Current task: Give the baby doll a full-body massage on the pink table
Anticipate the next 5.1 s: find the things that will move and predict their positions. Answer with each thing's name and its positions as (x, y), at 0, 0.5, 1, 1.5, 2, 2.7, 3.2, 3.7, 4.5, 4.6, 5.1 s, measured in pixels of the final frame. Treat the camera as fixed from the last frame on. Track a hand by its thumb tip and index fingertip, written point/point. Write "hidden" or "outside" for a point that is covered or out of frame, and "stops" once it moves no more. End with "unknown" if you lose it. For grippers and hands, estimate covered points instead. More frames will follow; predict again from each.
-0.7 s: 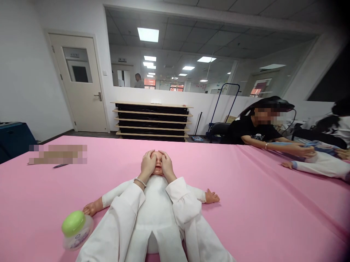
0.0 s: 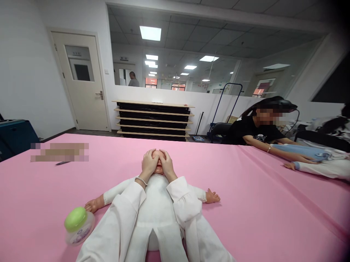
left hand: (156, 155)/(156, 149) (153, 154)/(156, 149) (156, 155)/(156, 149) (152, 154)/(156, 150) (152, 158)/(145, 149) (158, 170)/(147, 154) (158, 172)/(147, 154) (157, 169)/(147, 154) (158, 170)/(146, 154) (156, 169)/(147, 154) (147, 178)/(146, 162)
right hand: (160, 156)/(159, 150) (163, 156)/(159, 151) (160, 156)/(159, 150) (164, 156)/(159, 151) (160, 159)/(167, 151) (157, 171)/(165, 156) (158, 171)/(165, 156) (159, 168)/(165, 156) (159, 169)/(165, 156) (160, 169)/(165, 156) (164, 171)/(167, 160)

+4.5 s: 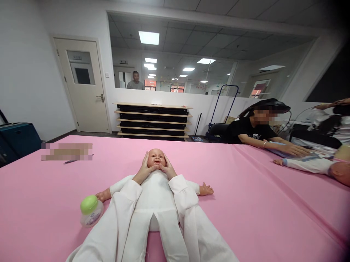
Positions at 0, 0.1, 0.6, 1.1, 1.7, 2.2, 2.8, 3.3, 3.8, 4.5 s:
small bottle with green cap: (91, 210) (91, 210) (91, 210) (93, 208) (119, 211) (99, 208) stops
left hand: (157, 165)/(147, 152) (156, 164)/(148, 152) (148, 170)/(147, 158) (100, 201)/(84, 185) (114, 223)/(131, 209) (108, 210)/(103, 195) outside/(180, 221) (166, 210)/(169, 191) (137, 192)/(135, 179) (144, 185)/(143, 176)
right hand: (159, 165)/(164, 154) (160, 164)/(164, 154) (162, 165)/(166, 156) (136, 192)/(127, 189) (137, 192)/(124, 202) (134, 198)/(120, 202) (170, 254)/(175, 205) (152, 202)/(149, 183) (175, 194)/(170, 184) (171, 188)/(171, 178)

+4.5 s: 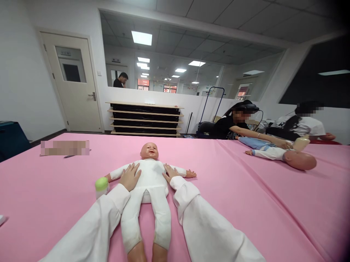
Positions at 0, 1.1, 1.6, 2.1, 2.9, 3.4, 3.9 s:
left hand: (140, 170)/(139, 164) (146, 172)/(150, 167) (136, 167)/(136, 162) (136, 168)/(137, 162) (149, 185)/(149, 173) (150, 188)/(151, 177) (146, 191)/(151, 179)
right hand: (162, 173)/(163, 165) (154, 171)/(154, 167) (159, 168)/(161, 164) (164, 169)/(166, 164) (155, 185)/(156, 172) (158, 237)/(151, 231) (150, 209)/(147, 191)

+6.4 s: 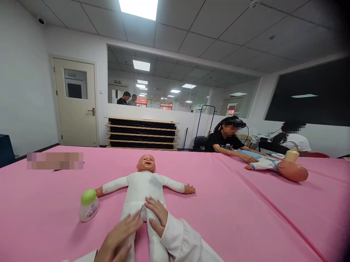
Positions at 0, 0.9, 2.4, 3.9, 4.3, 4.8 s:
left hand: (129, 235)/(137, 215) (134, 223)/(139, 204) (132, 223)/(138, 204) (132, 227)/(139, 208) (134, 236)/(144, 228) (128, 239)/(136, 244)
right hand: (148, 221)/(144, 204) (151, 222)/(143, 206) (150, 252)/(139, 232) (150, 249)/(140, 230) outside/(137, 255) (152, 242)/(143, 221)

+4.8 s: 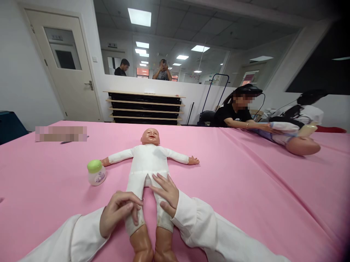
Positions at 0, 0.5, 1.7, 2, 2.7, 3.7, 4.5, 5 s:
left hand: (135, 203)/(143, 207) (134, 185)/(139, 173) (151, 156)/(155, 149) (153, 154)/(154, 147) (127, 152)/(124, 149) unknown
right hand: (159, 205)/(149, 188) (156, 245)/(141, 225) (152, 162)/(147, 153) (150, 158)/(151, 147) (175, 155)/(177, 151) (168, 156)/(170, 154) unknown

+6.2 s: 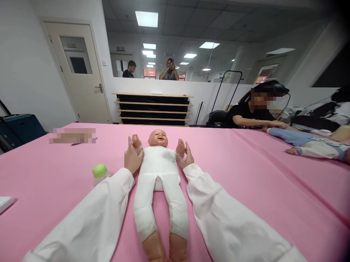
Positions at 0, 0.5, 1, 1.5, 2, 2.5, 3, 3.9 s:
left hand: (142, 149)/(129, 136) (132, 177)/(139, 169) (143, 143)/(137, 138) (143, 145)/(140, 141) (142, 144)/(139, 140) (138, 163)/(137, 152) (139, 161)/(139, 151) (148, 142)/(146, 142)
right hand: (177, 153)/(184, 142) (182, 176)/(179, 168) (176, 141)/(177, 135) (174, 141)/(172, 139) (176, 141)/(176, 137) (180, 157)/(182, 149) unknown

